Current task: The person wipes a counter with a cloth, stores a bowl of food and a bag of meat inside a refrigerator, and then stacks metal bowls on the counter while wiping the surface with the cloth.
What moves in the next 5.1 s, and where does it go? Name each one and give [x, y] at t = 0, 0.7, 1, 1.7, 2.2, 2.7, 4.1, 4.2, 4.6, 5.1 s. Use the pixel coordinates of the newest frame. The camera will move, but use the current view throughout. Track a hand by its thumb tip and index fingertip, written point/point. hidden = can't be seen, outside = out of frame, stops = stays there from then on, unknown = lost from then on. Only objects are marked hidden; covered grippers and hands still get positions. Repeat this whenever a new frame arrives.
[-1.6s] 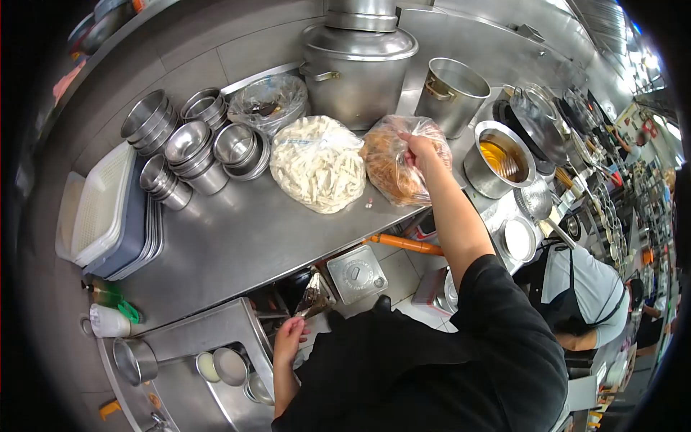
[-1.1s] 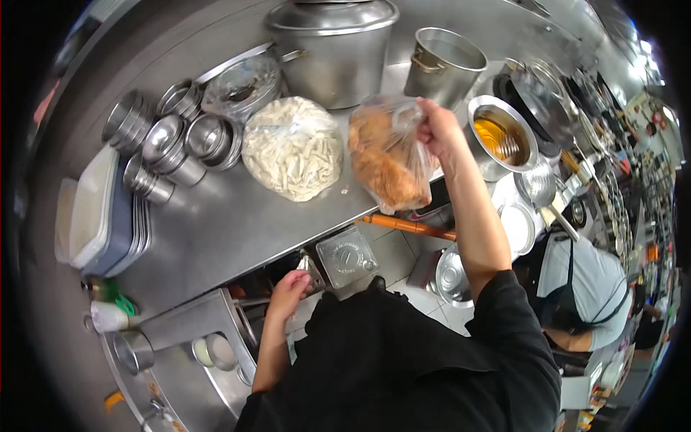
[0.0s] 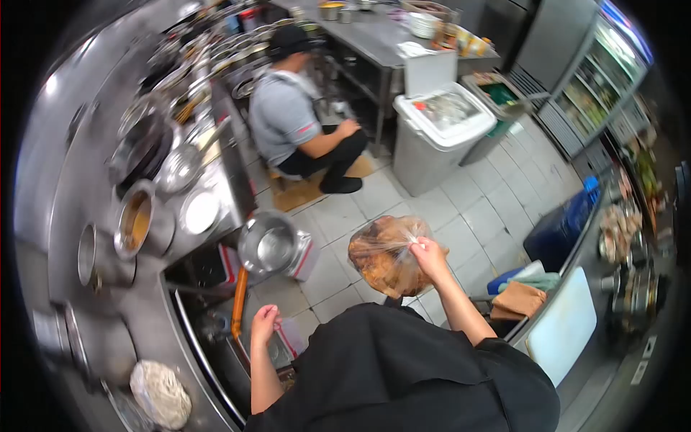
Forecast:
clear plastic bag of brown meat: [390, 256] [512, 243] [520, 239] [570, 190] hidden hidden hidden hidden [577, 100] [569, 68]
steel refrigerator door: hidden [539, 66] [539, 66] [539, 66] [539, 66] [539, 66] [545, 31] [534, 22] [524, 10] outside
left hand: [276, 305]/[278, 305] [393, 196]/[387, 202] [496, 102]/[492, 107] [551, 72]/[549, 74] [564, 63]/[562, 65] [576, 56]/[574, 56] [572, 30]/[570, 30] [563, 25]/[561, 24] [542, 17]/[538, 15] [560, 42]/[558, 37]
right hand: [409, 244]/[409, 248] [525, 245]/[520, 247] [530, 243]/[526, 243] [571, 185]/[568, 184] [585, 164]/[582, 164] [586, 137]/[583, 138] [583, 108]/[582, 111] [582, 105]/[581, 108] [579, 96]/[579, 100] [575, 65]/[575, 66]

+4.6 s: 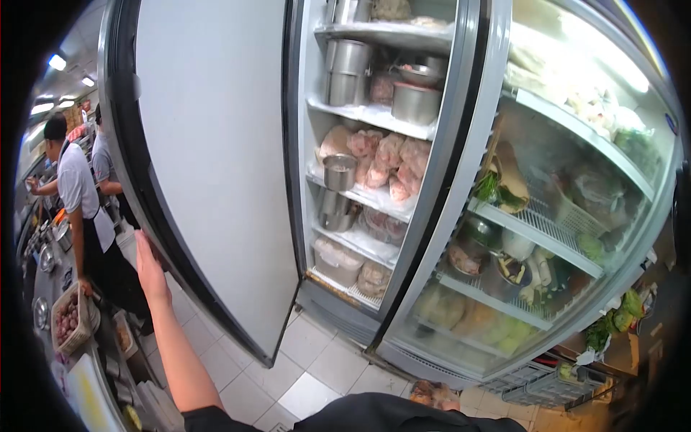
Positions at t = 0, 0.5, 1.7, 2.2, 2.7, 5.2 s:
clear plastic bag of brown meat: [434, 396] [385, 337] hidden hidden hidden hidden
steel refrigerator door: [211, 162] [221, 84] stops
left hand: [140, 236]/[144, 226] [283, 301]/[273, 268] unknown
right hand: [438, 393]/[443, 389] [410, 317]/[417, 311] unknown

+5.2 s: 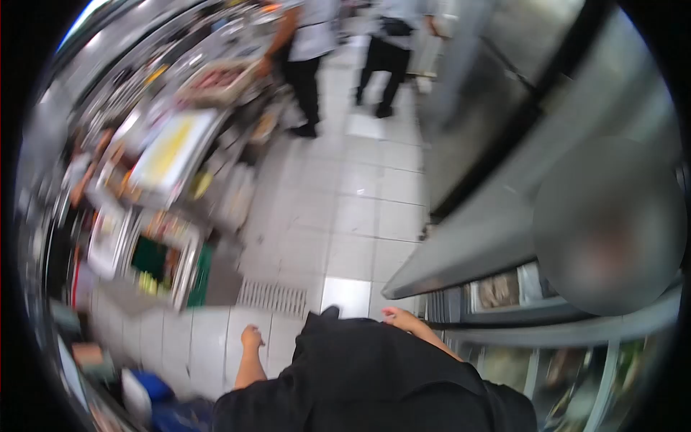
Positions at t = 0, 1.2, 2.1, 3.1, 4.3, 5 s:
left hand: [258, 330]/[258, 326] outside [169, 402]/[172, 402] [98, 356]/[101, 358] [43, 280]/[45, 281] [32, 238]/[31, 239]
right hand: [384, 317]/[382, 309] [203, 322]/[202, 317] [66, 298]/[68, 297] [92, 283]/[95, 281] [39, 244]/[39, 243] [39, 235]/[38, 234]

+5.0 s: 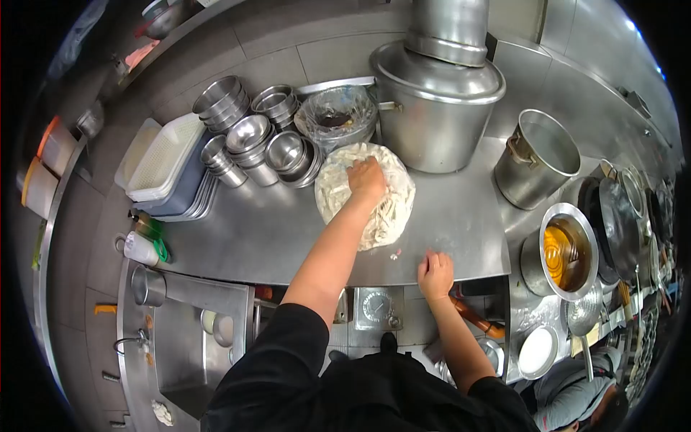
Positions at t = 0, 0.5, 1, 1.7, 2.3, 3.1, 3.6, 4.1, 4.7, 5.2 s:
clear plastic bag of white food strips: [367, 200] [371, 200] [377, 194] [196, 417] outside [164, 429] stops
stack of large deep steel bowls: [276, 106] [276, 106] [276, 106] [276, 106] [276, 106] [276, 106] [275, 106] [279, 100] [250, 74] [193, 245]
small deep steel bowl: [273, 102] [273, 102] [273, 102] [273, 102] [273, 102] [273, 102] [274, 103] [278, 96] [247, 68] [196, 246]
left hand: [380, 174]/[371, 160] [370, 156]/[370, 147] [352, 139]/[354, 141] [160, 379]/[163, 377] outside [187, 357]/[186, 352] [202, 299]/[203, 294] [206, 312]/[206, 309] [204, 331]/[205, 327] [179, 284]/[150, 263]
right hand: [427, 258]/[429, 252] [428, 260]/[430, 253] [425, 261]/[427, 254] [423, 265]/[425, 253] [244, 418]/[239, 414] [268, 142]/[275, 139] [284, 96]/[288, 101] [291, 90]/[295, 94] [260, 55]/[265, 58] [184, 221]/[193, 205]

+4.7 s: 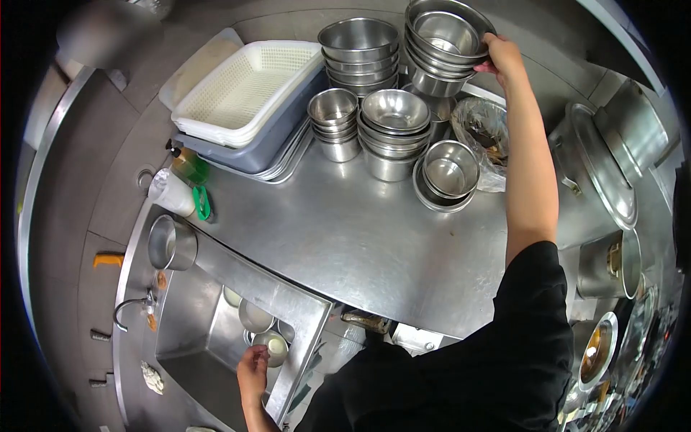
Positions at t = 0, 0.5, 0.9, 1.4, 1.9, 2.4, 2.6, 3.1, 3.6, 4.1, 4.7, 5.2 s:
stack of large deep steel bowls: [446, 43] [293, 251] [270, 314] [263, 301] [307, 284] [320, 273] [317, 272] [312, 267] [316, 252] stops
small deep steel bowl: [445, 33] [287, 262] [262, 324] [254, 316] [300, 283] [319, 265] [316, 265] [305, 267] [317, 258] [313, 258] [463, 166] [441, 180]
left hand: [265, 353]/[265, 346] [268, 325]/[214, 279] [271, 364]/[236, 315] [278, 356]/[223, 310] [301, 335]/[264, 285] [313, 305]/[283, 268] [319, 307]/[290, 266] [310, 305]/[288, 274] [320, 302]/[288, 257] [314, 303]/[283, 268] [268, 362]/[256, 347] [275, 358]/[269, 345]
right hand: [482, 34]/[479, 39] [303, 234]/[312, 200] [268, 302]/[270, 291] [299, 309]/[282, 281] [351, 290]/[346, 260] [364, 276]/[359, 250] [360, 276]/[355, 251] [356, 279]/[352, 244] [369, 263]/[363, 241] [312, 230]/[313, 221] [488, 148]/[489, 132] [455, 158]/[462, 137]

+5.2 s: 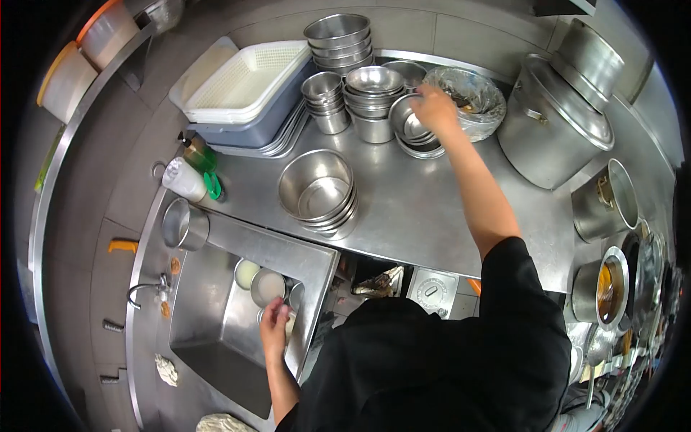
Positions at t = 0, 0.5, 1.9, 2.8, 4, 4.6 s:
small deep steel bowl: [411, 114] [407, 121] [412, 188] stops
short stack of small deep steel bowls: [415, 133] [415, 136] [412, 204] stops
stack of shallow steel bowls: [421, 149] [421, 149] [423, 133] [303, 144] [285, 162] [285, 162]
shallow steel bowl: [374, 80] [374, 80] [374, 80] [374, 80] [320, 70] [275, 143]
left hand: [285, 306]/[280, 296] [305, 264]/[302, 252] [282, 307]/[284, 302] [284, 301]/[283, 296] [273, 326]/[272, 322] [273, 289]/[273, 283]
right hand: [421, 100]/[425, 84] [423, 106]/[421, 99] [440, 139]/[441, 145] [327, 141]/[337, 152] [341, 57]/[345, 54] [292, 141]/[310, 139]

